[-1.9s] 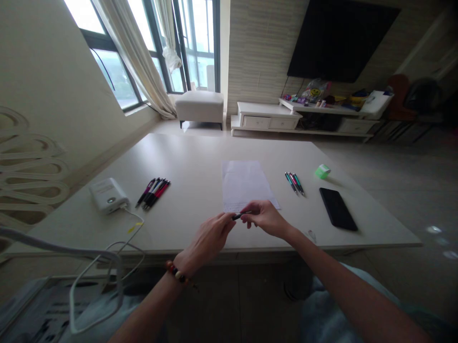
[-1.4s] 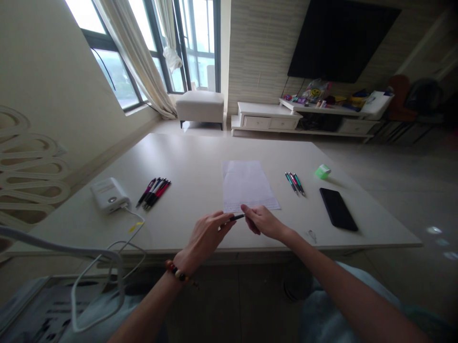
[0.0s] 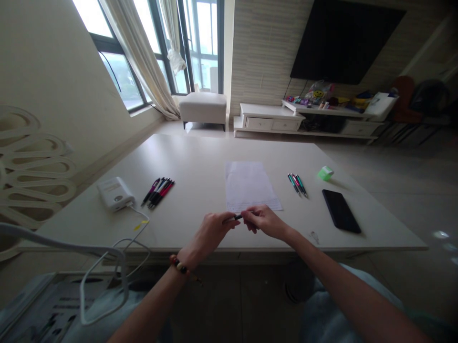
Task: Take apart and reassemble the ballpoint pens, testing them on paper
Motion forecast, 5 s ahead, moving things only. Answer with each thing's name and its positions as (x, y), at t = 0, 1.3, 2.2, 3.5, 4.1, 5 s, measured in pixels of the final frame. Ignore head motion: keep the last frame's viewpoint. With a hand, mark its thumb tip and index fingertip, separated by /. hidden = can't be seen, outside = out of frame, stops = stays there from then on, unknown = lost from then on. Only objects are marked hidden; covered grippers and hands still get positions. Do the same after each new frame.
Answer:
left hand: (239, 222)/(239, 222) (238, 224)/(239, 222) (238, 224)/(238, 219) (232, 218)/(233, 215) (232, 218)/(232, 214) (234, 220)/(233, 218)
right hand: (242, 214)/(246, 225) (238, 220)/(239, 219) (237, 216)/(238, 215) (245, 207)/(247, 210) (244, 209)/(244, 208) (244, 208)/(249, 221)

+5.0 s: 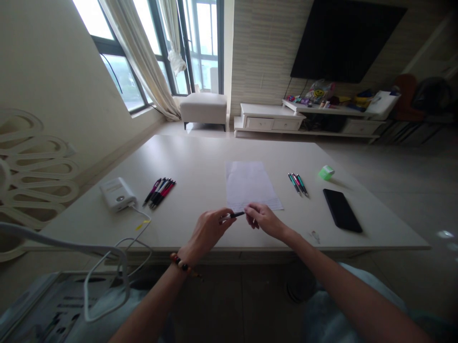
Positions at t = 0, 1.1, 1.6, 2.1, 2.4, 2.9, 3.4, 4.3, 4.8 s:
white and black pen barrel: (226, 218) (231, 217) (231, 216) (233, 218) (233, 213) (232, 218) stops
black pen grip and tip section: (239, 213) (248, 212) (247, 205) (248, 202) (245, 204) (242, 215) (241, 216) (247, 215) (247, 215)
left hand: (235, 219)/(234, 217) (237, 218)/(239, 217) (239, 218)/(238, 228) (239, 217)/(238, 228) (239, 216)/(236, 226) (231, 220)/(238, 222) stops
right hand: (244, 207)/(250, 221) (237, 210)/(245, 224) (238, 208)/(245, 221) (239, 204)/(245, 220) (240, 205)/(246, 214) (239, 217)/(239, 219) (238, 216)/(238, 219) (241, 219)/(243, 216) (243, 218)/(244, 214)

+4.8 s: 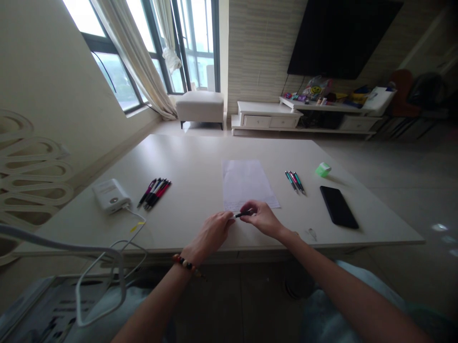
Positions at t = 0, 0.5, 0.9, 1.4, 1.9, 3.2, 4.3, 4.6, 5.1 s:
white and black pen barrel: (232, 217) (230, 208) (231, 213) (229, 213) (230, 218) (232, 220) (231, 213) stops
black pen grip and tip section: (243, 214) (242, 204) (245, 205) (267, 187) (256, 217) stops
thin pen ink refill: hidden hidden hidden (237, 203) (236, 207) (244, 197) (245, 215) stops
left hand: (233, 221)/(236, 222) (229, 212)/(233, 211) (233, 218)/(238, 212) (233, 214)/(234, 220) (235, 218)/(236, 225) (239, 218)/(241, 224) (235, 206)/(232, 201) (225, 208)/(225, 204) (210, 228)/(213, 224)
right hand: (239, 217)/(241, 213) (239, 207)/(241, 204) (244, 209)/(245, 205) (264, 185)/(261, 186) (250, 205)/(250, 202) (246, 194)/(246, 198) (265, 198)/(266, 203) (283, 204)/(282, 219) (300, 232)/(290, 246)

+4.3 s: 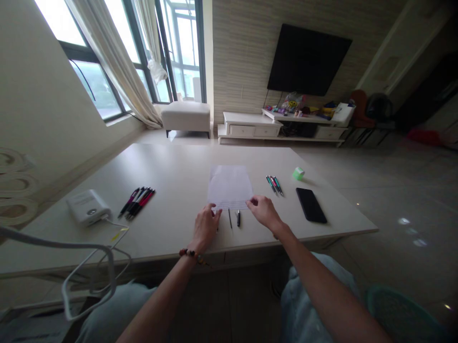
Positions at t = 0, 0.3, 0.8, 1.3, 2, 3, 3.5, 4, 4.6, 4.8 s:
thin pen ink refill: (230, 218) (230, 218) (230, 218) (230, 218) (230, 218) (239, 195) (223, 208) (220, 205) (217, 206) (221, 207)
left hand: (220, 210)/(217, 206) (210, 213)/(210, 209) (195, 232)/(197, 229) (191, 244)/(194, 242) (217, 218)/(213, 222) (220, 220)/(223, 220) (221, 221)/(225, 217) (218, 216)/(222, 218) stops
right hand: (247, 202)/(248, 207) (262, 205)/(262, 220) (276, 229)/(268, 243) (263, 229)/(259, 230) (235, 217)/(237, 220) (237, 197)/(237, 200) (227, 203)/(226, 205) (231, 205)/(231, 207) (230, 205)/(230, 207) (234, 197)/(232, 192)

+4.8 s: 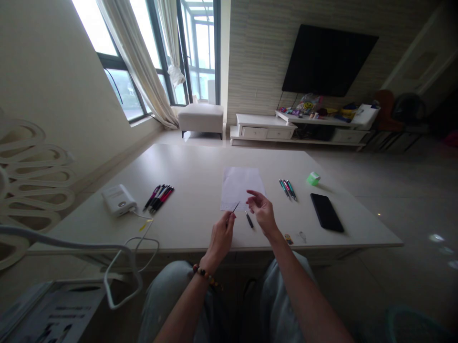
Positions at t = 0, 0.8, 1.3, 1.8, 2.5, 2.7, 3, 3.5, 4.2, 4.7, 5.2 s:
black pen grip and tip section: (250, 220) (250, 220) (248, 216) (250, 198) (245, 203) (238, 210) (237, 212) stops
right hand: (249, 198)/(247, 193) (246, 200)/(244, 198) (245, 217)/(249, 218) (255, 195)/(253, 195) (248, 199)/(247, 200) (242, 205)/(241, 206) (241, 209)/(240, 212) (242, 207)/(247, 219) stops

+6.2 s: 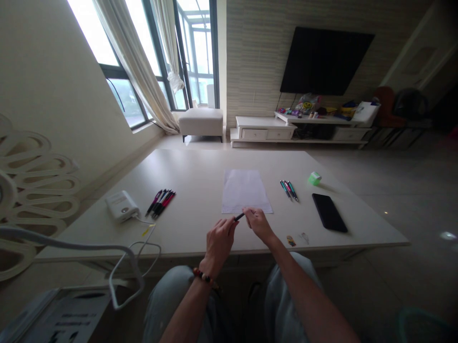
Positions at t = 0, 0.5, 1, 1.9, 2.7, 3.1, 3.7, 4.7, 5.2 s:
white and black pen barrel: (233, 221) (232, 221) (273, 203) (254, 203) (248, 206) (252, 205) (296, 184) (293, 186) (293, 186)
black pen grip and tip section: (240, 216) (220, 211) (259, 219) (240, 210) (237, 214) (240, 214) hidden (298, 195) (298, 195)
white sheet of paper: (245, 191) (245, 191) (245, 191) (253, 198) (245, 191) stops
red and black ballpoint pen: (166, 202) (166, 202) (166, 202) (166, 202) (166, 202) (166, 202) (166, 202) (193, 197) (207, 195)
left hand: (237, 224)/(238, 220) (221, 211)/(233, 214) (239, 224)/(236, 212) (247, 240)/(244, 226) (246, 240)/(245, 225) (246, 240)/(243, 226) (237, 225)/(234, 213) unknown
right hand: (243, 207)/(249, 221) (228, 222)/(225, 217) (280, 194)/(278, 206) (242, 201)/(239, 207) (237, 209)/(236, 215) (241, 205)/(238, 204) (294, 191)/(300, 181) (305, 192)/(303, 188) (259, 201)/(252, 209)

